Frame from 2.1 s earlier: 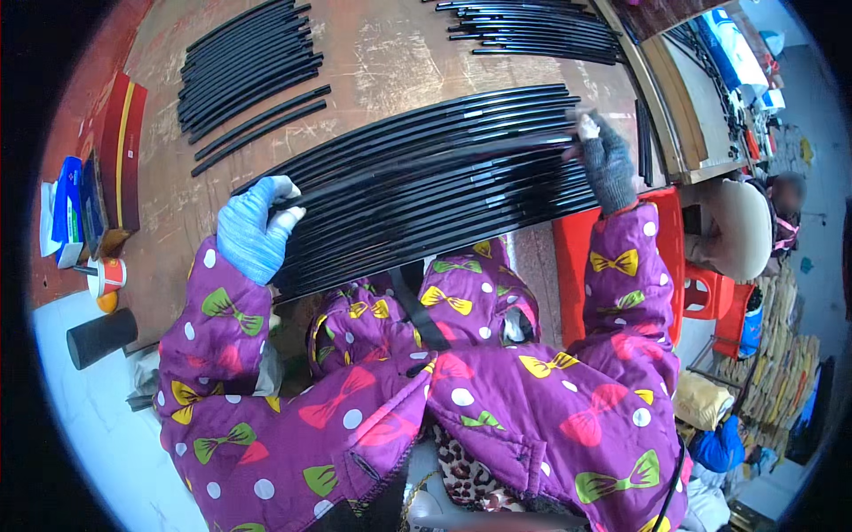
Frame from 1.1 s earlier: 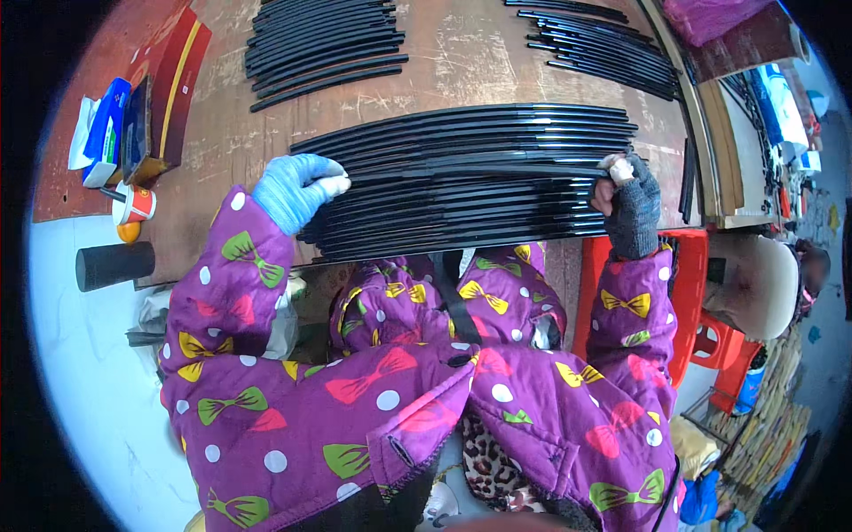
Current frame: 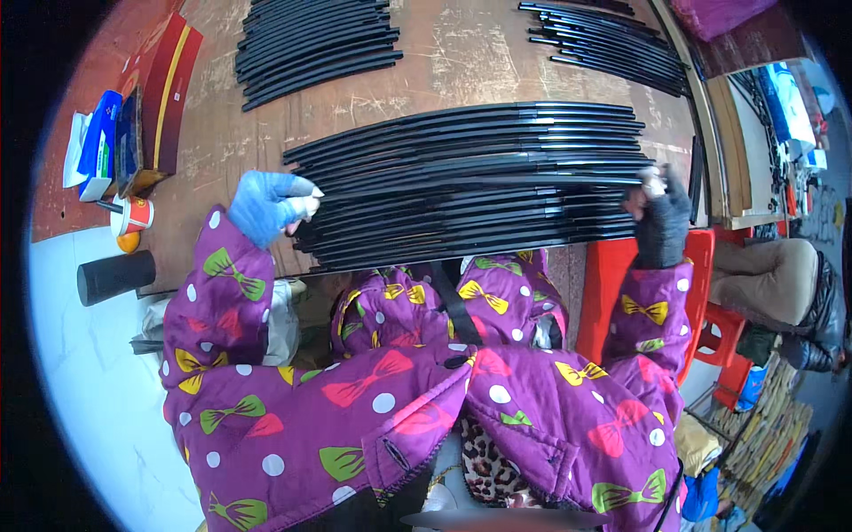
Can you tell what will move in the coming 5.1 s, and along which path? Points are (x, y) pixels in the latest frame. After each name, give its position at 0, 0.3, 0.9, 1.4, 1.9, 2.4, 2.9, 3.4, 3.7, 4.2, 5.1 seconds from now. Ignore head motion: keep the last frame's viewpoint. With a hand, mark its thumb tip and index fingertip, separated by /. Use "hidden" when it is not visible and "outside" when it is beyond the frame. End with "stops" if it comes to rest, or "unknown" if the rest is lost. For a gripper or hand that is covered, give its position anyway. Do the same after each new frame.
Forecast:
black foam sleeve: (426, 180) (425, 176) (448, 119) hidden hidden hidden hidden hidden hidden hidden hidden
glossy black rod: (479, 177) (504, 173) (499, 112) hidden hidden hidden hidden hidden hidden hidden hidden
black foam sleeve: (321, 80) (321, 80) (321, 80) (321, 80) (329, 83) (316, 100) (364, 128) (377, 140) (411, 177) (463, 162) (492, 180)
glossy black rod: hidden hidden hidden (622, 90) (629, 111) (619, 162) (576, 156) (573, 162) (561, 177) (521, 157) (475, 178)
left hand: (311, 204)/(316, 194) (291, 203)/(295, 195) (288, 179)/(293, 170) (274, 114)/(283, 84) (283, 117)/(291, 88) (281, 111)/(283, 94) (330, 154)/(331, 139) (339, 163)/(346, 151) (367, 178)/(377, 166) (338, 177)/(346, 168) (335, 197)/(343, 185)
right hand: (648, 177)/(646, 172) (687, 178)/(683, 178) (650, 115)/(652, 111) (605, 88)/(600, 77) (603, 113)/(589, 93) (583, 152)/(580, 128) (580, 162)/(574, 141) (562, 161)/(558, 146) (537, 171)/(527, 162) (650, 156)/(646, 142) (601, 165)/(588, 181)

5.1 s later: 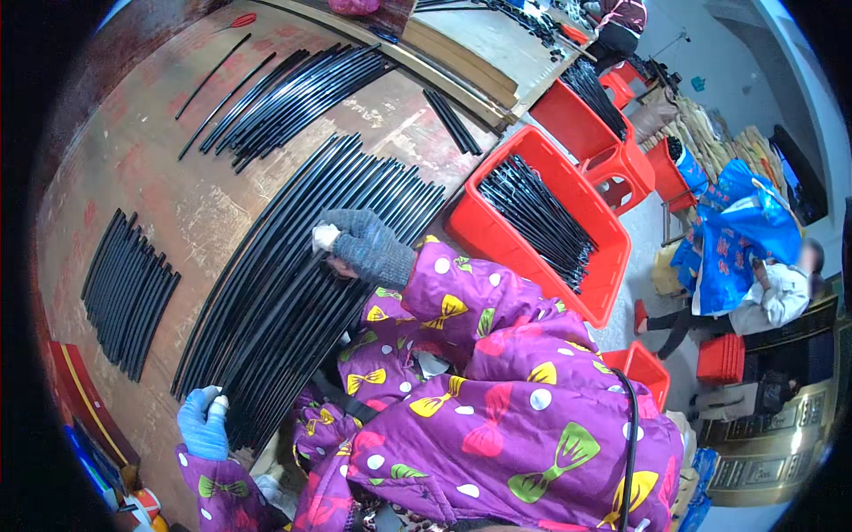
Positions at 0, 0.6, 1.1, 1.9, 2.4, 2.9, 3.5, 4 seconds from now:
black foam sleeve: (266, 323) (269, 320) (261, 321) (278, 304) (269, 317) (276, 308) (262, 340) (230, 309)
glossy black rod: (266, 323) (274, 313) (273, 308) (291, 286) (290, 290) (292, 285) (288, 302) (252, 273)
left hand: (221, 402)/(218, 391) (211, 414)/(210, 407) (199, 414)/(194, 403) (210, 417)/(214, 412) (204, 414)/(207, 407) (210, 420)/(213, 410) (207, 423)/(211, 416) (195, 408)/(192, 402)
right hand: (320, 234)/(325, 252) (336, 225)/(339, 238) (331, 228)/(333, 240) (348, 192)/(350, 206) (331, 213)/(335, 224) (402, 145)/(388, 163) (438, 142)/(432, 141) (402, 131)/(405, 130)

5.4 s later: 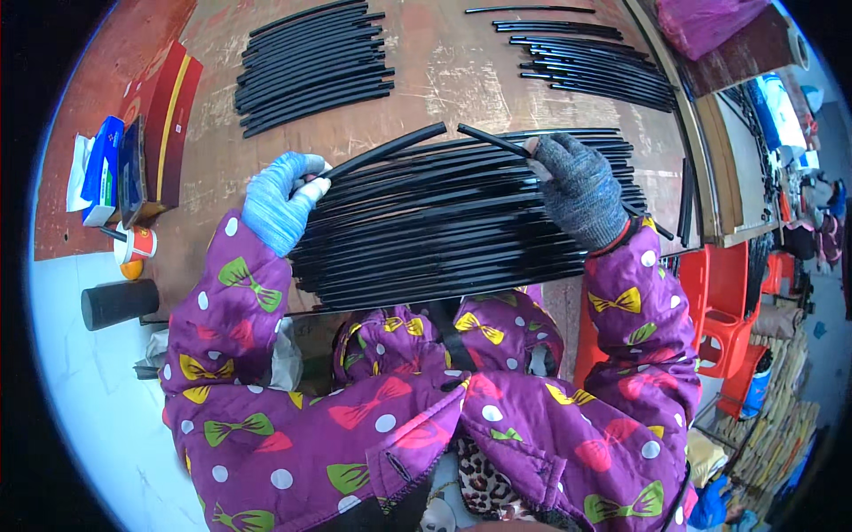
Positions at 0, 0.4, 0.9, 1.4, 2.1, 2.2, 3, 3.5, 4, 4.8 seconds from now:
black foam sleeve: (366, 157) (389, 174) (419, 191) (430, 207) (460, 223) (465, 222) (472, 218) (480, 211) (480, 226) (428, 227)
glossy black rod: (572, 172) (570, 178) (485, 179) (428, 208) (426, 229) (432, 228) (473, 216) (495, 208) (519, 213) (488, 221)
left hand: (321, 188)/(321, 168) (326, 196)/(330, 176) (329, 217)/(327, 196) (341, 224)/(345, 209) (384, 231)/(397, 217) (388, 236)/(401, 219) (318, 243)/(323, 238) (311, 238)/(316, 224) (331, 264)/(332, 256) (309, 255)/(314, 248)
right hand: (545, 171)/(533, 146) (552, 183)/(537, 166) (656, 153)/(666, 130) (628, 178)/(614, 180) (523, 217)/(513, 221) (528, 216)/(519, 222) (592, 201)/(579, 205) (593, 199)/(585, 207) (583, 208)/(578, 213) (666, 210)/(660, 206)

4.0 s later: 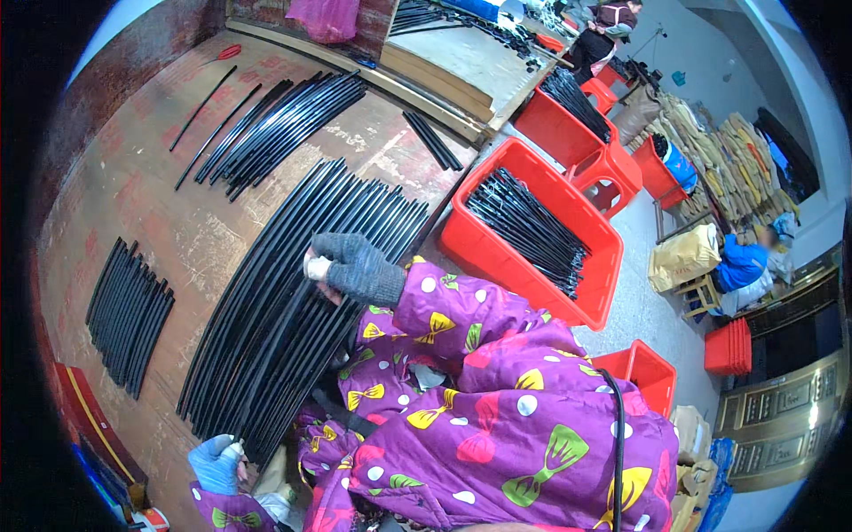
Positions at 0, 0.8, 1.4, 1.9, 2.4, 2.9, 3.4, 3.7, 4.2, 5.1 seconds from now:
black foam sleeve: (269, 348) (251, 376) (232, 366) (216, 324) hidden hidden hidden hidden hidden hidden
glossy black rod: (289, 310) (275, 337) (244, 326) (239, 278) hidden hidden hidden hidden hidden hidden
black foam sleeve: (152, 347) (152, 347) (152, 347) (152, 347) (152, 347) (169, 361) (172, 365) (186, 364) (206, 367) (254, 361)
glossy black rod: hidden hidden hidden hidden (309, 143) (312, 151) (303, 223) (290, 253) (288, 266) (256, 359)
left hand: (235, 446)/(233, 440) (220, 451)/(221, 444) (217, 460)/(219, 455) (186, 429)/(184, 424) (176, 388)/(163, 371) (168, 386)/(155, 373) (171, 382)/(161, 371) (180, 386)/(172, 376) (202, 397)/(191, 385) (238, 398)/(231, 385)
right hand: (311, 267)/(314, 272) (401, 177)/(396, 179) (274, 265)/(270, 261) (241, 250)/(227, 238) (323, 161)/(308, 153) (309, 156)/(291, 156) (293, 231)/(271, 235) (279, 262)/(263, 255) (282, 274)/(269, 269) (286, 295)/(287, 291)

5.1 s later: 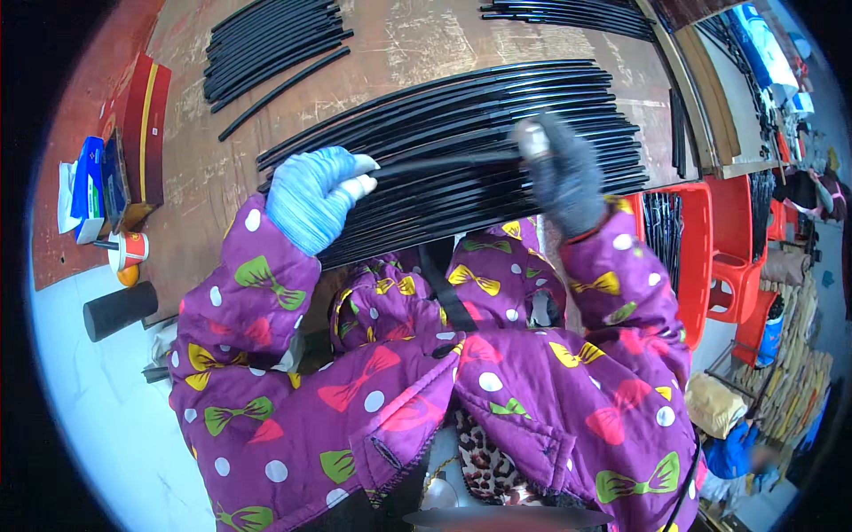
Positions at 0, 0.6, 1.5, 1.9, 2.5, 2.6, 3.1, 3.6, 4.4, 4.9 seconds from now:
black foam sleeve: (426, 164) (431, 159) (431, 174) (455, 174) (419, 175) (416, 171) (393, 97) hidden hidden hidden
glossy black rod: (433, 164) (450, 155) (448, 169) (470, 170) (477, 164) (474, 160) (439, 91) hidden hidden hidden
black foam sleeve: (282, 89) (282, 89) (282, 89) (282, 89) (282, 89) (282, 89) (282, 89) (299, 98) (345, 123) (459, 104)
glossy black rod: hidden hidden hidden hidden hidden hidden hidden (590, 47) (531, 111) (583, 90)
glossy black rod: hidden hidden hidden hidden hidden hidden hidden (570, 41) (601, 67) (601, 67)
left hand: (362, 185)/(365, 166) (315, 193)/(319, 183) (300, 207)/(301, 202) (295, 213)/(297, 206) (276, 221)/(277, 213) (280, 219)/(280, 210) (265, 153)/(264, 144) (276, 116)/(274, 103) (308, 156)/(307, 140) (326, 157)/(330, 143)
right hand: (527, 136)/(524, 134) (609, 136)/(593, 126) (594, 146)/(584, 142) (615, 146)/(608, 143) (658, 141)/(652, 138) (655, 137)/(650, 136) (601, 62)/(603, 54) (582, 48)/(562, 32) (513, 115)/(496, 96) (647, 92)/(656, 80)

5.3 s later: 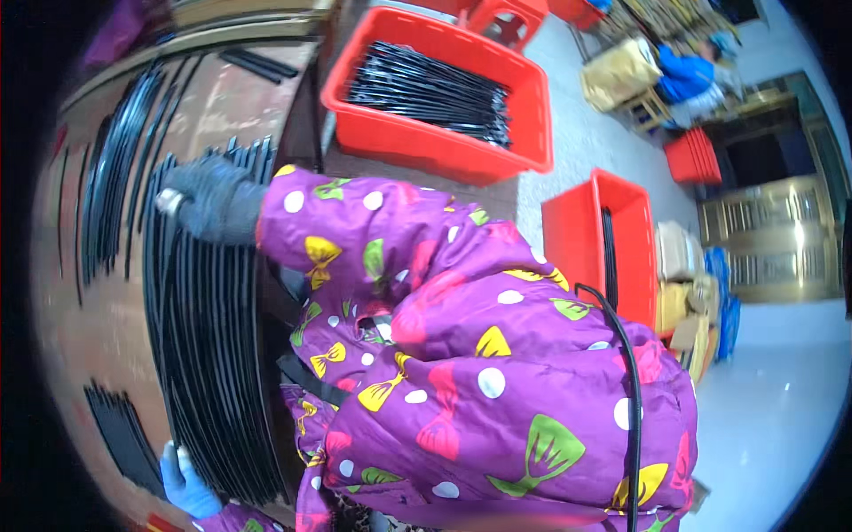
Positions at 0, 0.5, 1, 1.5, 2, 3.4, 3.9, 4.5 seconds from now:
black foam sleeve: (162, 366) (182, 311) (192, 357) (191, 357) (187, 394) (219, 448) (222, 421) (224, 413)
glossy black rod: (161, 326) (184, 273) (182, 379) (186, 379) (183, 389) (218, 424) (219, 377) (218, 360)
left hand: (179, 452)/(171, 442) (153, 402)/(144, 387) (180, 397)/(171, 379) (193, 431)/(185, 417) (200, 470)/(205, 467) (239, 481)/(236, 473) (247, 489)/(244, 482) (252, 486)/(248, 483)
right hand: (164, 204)/(180, 201) (250, 142)/(259, 149) (197, 318)/(208, 309) (193, 271)/(206, 269) (173, 274)/(184, 281) (187, 342)/(192, 343) (227, 144)/(225, 157) (223, 126)/(232, 132)

